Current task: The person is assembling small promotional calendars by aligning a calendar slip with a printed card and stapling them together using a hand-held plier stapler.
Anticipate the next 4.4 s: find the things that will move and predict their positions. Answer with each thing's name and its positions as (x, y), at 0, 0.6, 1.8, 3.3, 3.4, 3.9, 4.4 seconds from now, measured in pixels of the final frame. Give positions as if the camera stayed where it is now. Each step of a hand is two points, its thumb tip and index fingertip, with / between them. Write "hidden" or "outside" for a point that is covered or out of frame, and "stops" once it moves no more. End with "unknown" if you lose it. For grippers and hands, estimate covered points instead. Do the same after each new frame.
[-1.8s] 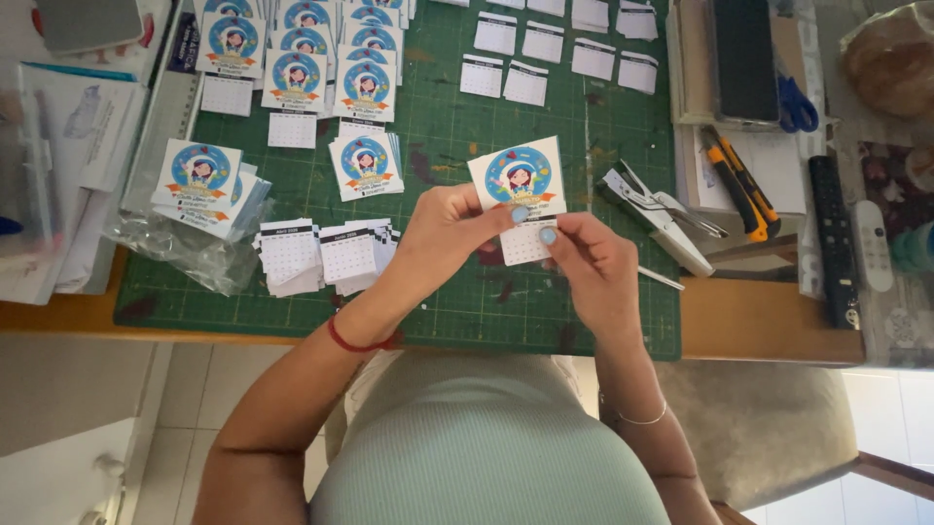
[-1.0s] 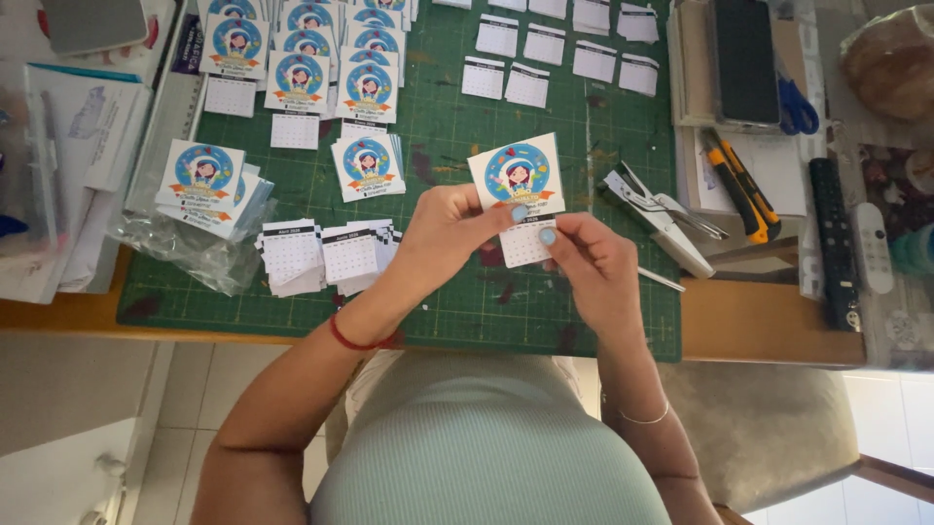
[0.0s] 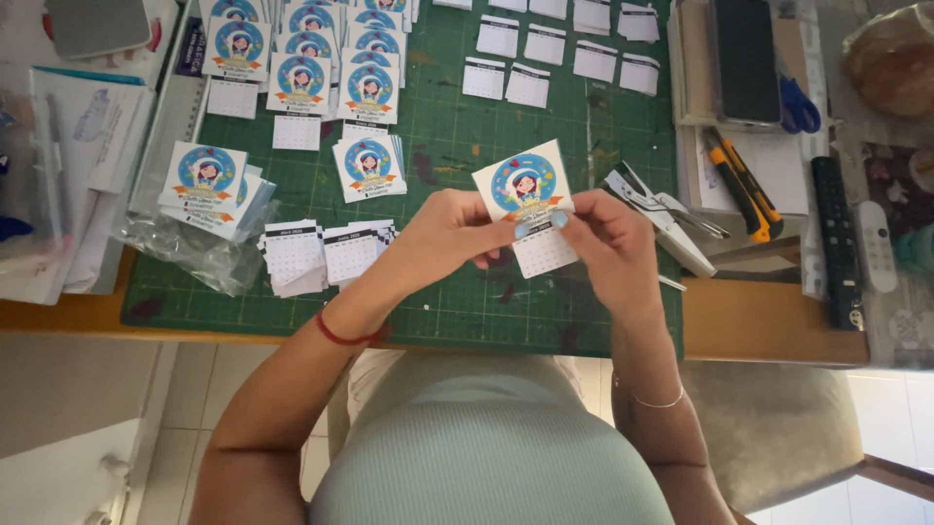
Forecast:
printed card with calendar slip: (530, 201) (514, 188) (482, 131) (486, 151) (484, 151) (494, 143) (498, 137)
metal plier stapler: (661, 220) (661, 220) (577, 275) (557, 230) (555, 230) (559, 230) (570, 219)
left hand: (520, 231)/(518, 238) (508, 214)/(499, 236) (479, 171)/(478, 192) (487, 181)/(489, 198) (490, 178)/(491, 198) (499, 173)/(498, 192) (501, 163)/(489, 196)
right hand: (554, 213)/(552, 219) (615, 205)/(615, 187) (567, 322)/(565, 243) (547, 279)/(549, 211) (548, 277)/(547, 210) (539, 290)/(552, 209) (563, 270)/(548, 220)

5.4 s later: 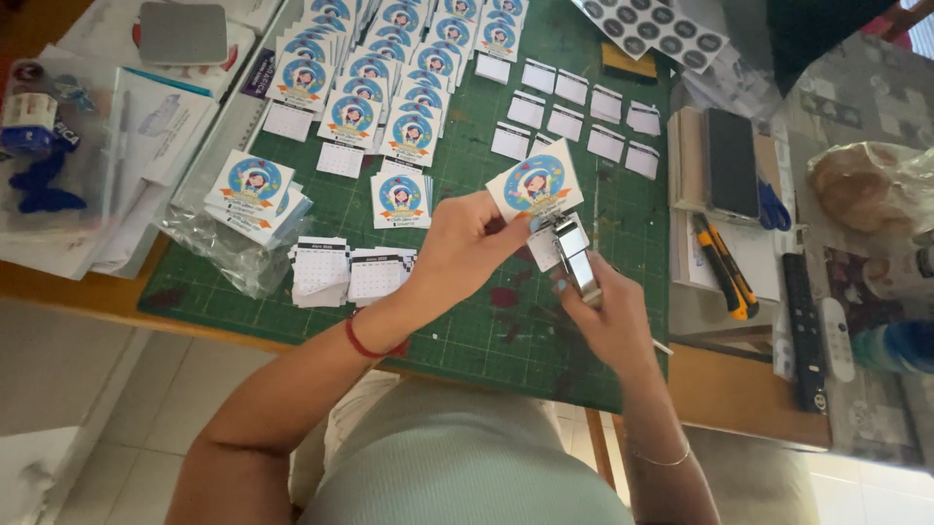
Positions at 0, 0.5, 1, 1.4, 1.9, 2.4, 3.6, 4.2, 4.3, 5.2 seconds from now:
printed card with calendar slip: (540, 195) (540, 196) (545, 200) (551, 198) (554, 188) (572, 152) (603, 164) (603, 59) (591, 41) (352, 142)
metal plier stapler: (575, 260) (577, 263) (575, 268) (576, 264) (573, 253) (566, 222) (628, 242) (721, 282) (719, 287) (657, 299)
left hand: (523, 215)/(511, 249) (525, 216)/(509, 246) (529, 221)/(512, 257) (531, 220)/(507, 255) (607, 303)/(596, 265) (604, 263)/(570, 252) (558, 198)/(552, 199) (538, 99)/(537, 90) (521, 53)/(528, 41) (331, 157)/(310, 103)
right hand: (562, 285)/(564, 277) (561, 289)/(561, 289) (566, 293)/(571, 289) (561, 283)/(567, 294) (553, 273)/(556, 275) (538, 251)/(538, 248) (591, 269)/(602, 256) (669, 298)/(673, 277) (665, 302)/(673, 279) (614, 323)/(619, 297)

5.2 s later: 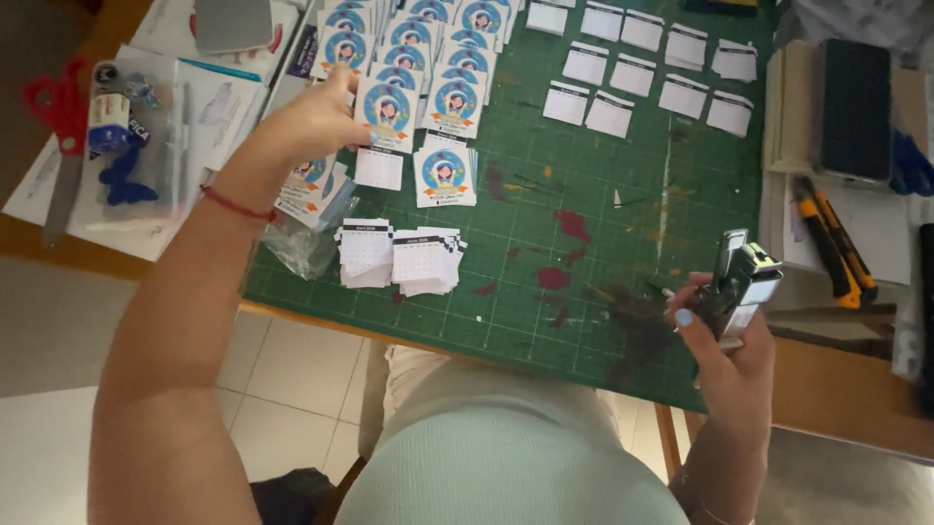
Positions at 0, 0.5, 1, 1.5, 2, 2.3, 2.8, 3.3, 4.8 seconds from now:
printed card with calendar slip: (384, 124) (382, 129) (419, 117) stops
metal plier stapler: (740, 287) (736, 291) (726, 294) (734, 292) (771, 289) (857, 237) (734, 241) (808, 227) (740, 245)
printed card with blue logo: (444, 175) (444, 175) (444, 175) (443, 176) (439, 173) (446, 167) (539, 229) (575, 218) (575, 218)
left hand: (375, 136)/(355, 79) (359, 138)/(344, 86) (450, 195)/(440, 137) (432, 191)/(433, 152) (428, 168)/(431, 147) (419, 145)/(423, 135) (515, 223)/(526, 209) (664, 311)/(687, 251) (540, 164)/(543, 154)
right hand: (684, 313)/(692, 284) (682, 316)/(690, 287) (677, 320)/(687, 290) (683, 320)/(693, 290) (711, 316)/(724, 288) (827, 294)/(840, 257) (707, 270)/(753, 247) (718, 260)/(743, 245) (727, 289)/(747, 240)

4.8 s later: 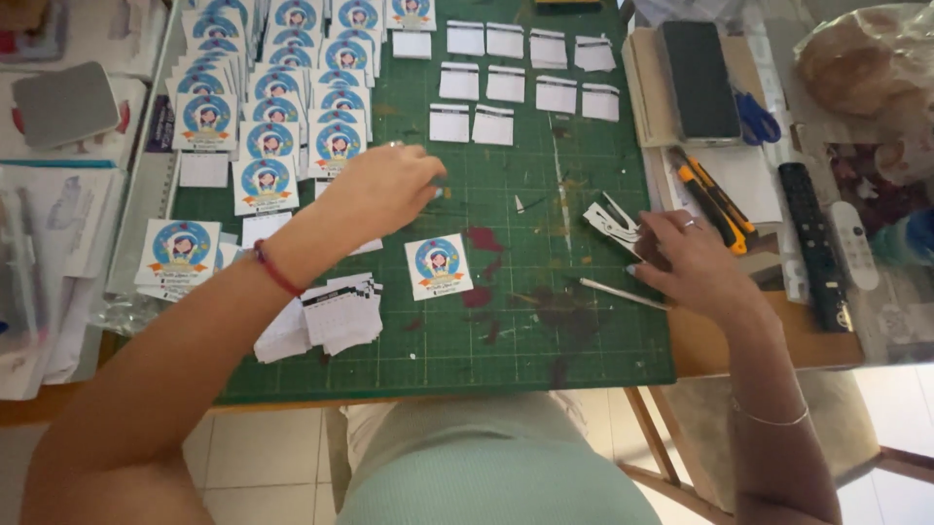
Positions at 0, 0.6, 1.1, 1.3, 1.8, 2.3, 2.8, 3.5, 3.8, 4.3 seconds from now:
metal plier stapler: (625, 233) (640, 246) stops
small white calendar slip: (493, 125) (493, 125) (493, 125) (493, 125) (498, 132) (506, 135) (545, 234) (543, 255) (539, 260) (528, 258)
thin white craft knife: (623, 293) (591, 287) (569, 133) (565, 133) (543, 137) (592, 135) (601, 274) (641, 295) stops
left hand: (432, 193)/(434, 182) (454, 143)/(469, 154) (484, 129)/(490, 108) (482, 132)/(488, 111) (485, 136)/(493, 107) (491, 128)/(499, 125) (520, 244)/(532, 227) (522, 255)/(531, 242) (521, 254)/(529, 242) (500, 257)/(498, 265)
right hand: (634, 267)/(640, 218) (618, 305)/(624, 302) (594, 137)/(584, 139) (590, 136)/(577, 134) (566, 141)/(551, 138) (616, 151)/(608, 142) (620, 292)/(619, 278) (548, 275)/(550, 254) (550, 266)/(550, 264) (549, 266)/(548, 264)

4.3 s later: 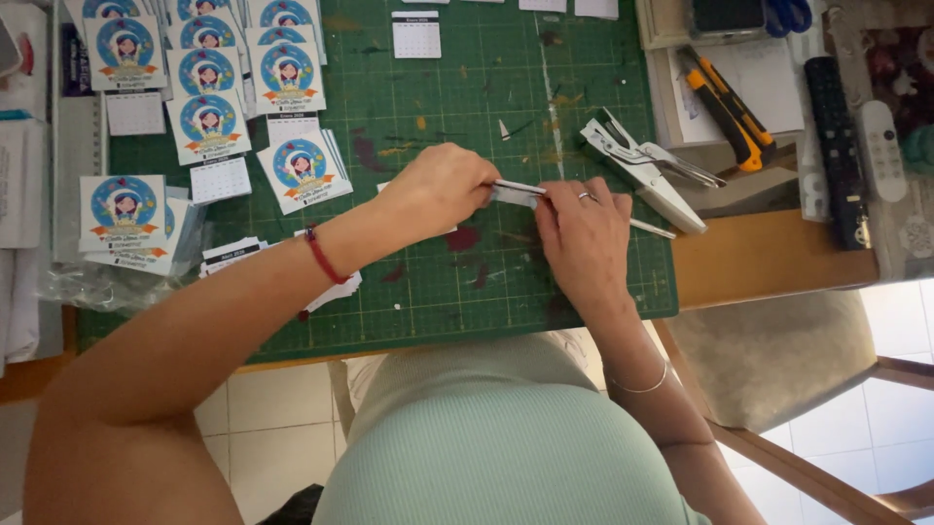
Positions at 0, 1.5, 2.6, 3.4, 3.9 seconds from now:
small white calendar slip: (515, 193) (516, 201) (507, 216) (511, 206) (512, 209)
left hand: (485, 193)/(485, 203) (483, 196)/(475, 205) (468, 209)/(458, 218) (409, 222)/(390, 164) (404, 209)/(420, 170)
right hand: (540, 200)/(539, 198) (540, 208)/(537, 210) (530, 213)/(526, 215) (542, 209)/(541, 218) (539, 216)/(540, 225)

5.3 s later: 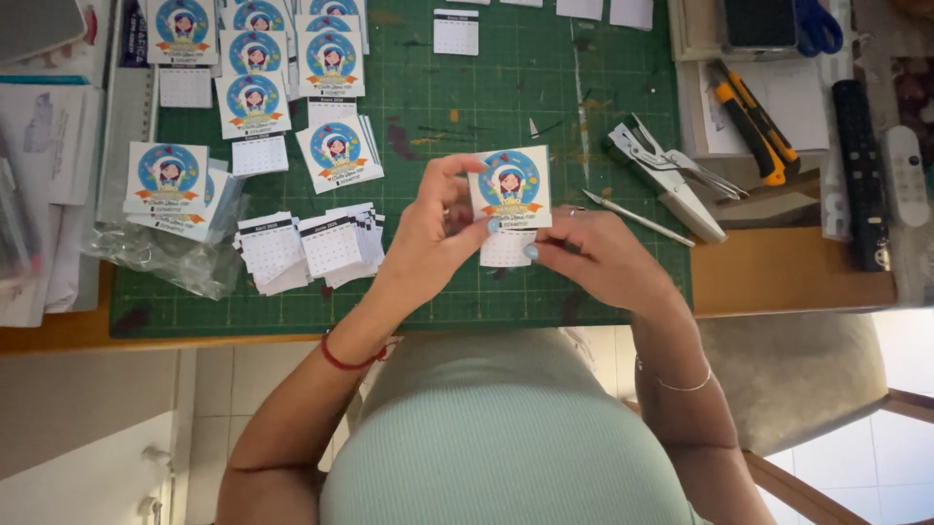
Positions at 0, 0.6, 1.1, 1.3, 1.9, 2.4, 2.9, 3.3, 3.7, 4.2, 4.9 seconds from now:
printed card with blue logo: (511, 188) (505, 181) (511, 195) (499, 188) (493, 179) (494, 178) (495, 177) (497, 176) (498, 176) (502, 186) (503, 198)
small white calendar slip: (508, 248) (509, 243) (525, 253) (517, 241) (522, 241) (524, 241) (525, 241) (526, 240) (527, 239) (529, 243) (535, 253)
left hand: (485, 226)/(482, 167) (482, 216)/(471, 160) (515, 226)/(510, 210) (501, 215)/(502, 207) (503, 211)/(501, 209) (503, 213)/(501, 219) (505, 214)/(503, 220) (504, 211)/(504, 219) (504, 211)/(504, 216) (508, 216)/(506, 230) (507, 236)/(488, 259)
right hand: (533, 247)/(540, 258) (531, 237)/(526, 236) (541, 225)/(539, 231) (525, 235)/(520, 236) (531, 235)/(525, 243) (532, 233)/(526, 242) (536, 230)/(525, 237) (535, 229)/(526, 237) (533, 230)/(525, 237) (530, 211)/(528, 216) (537, 224)/(532, 228)

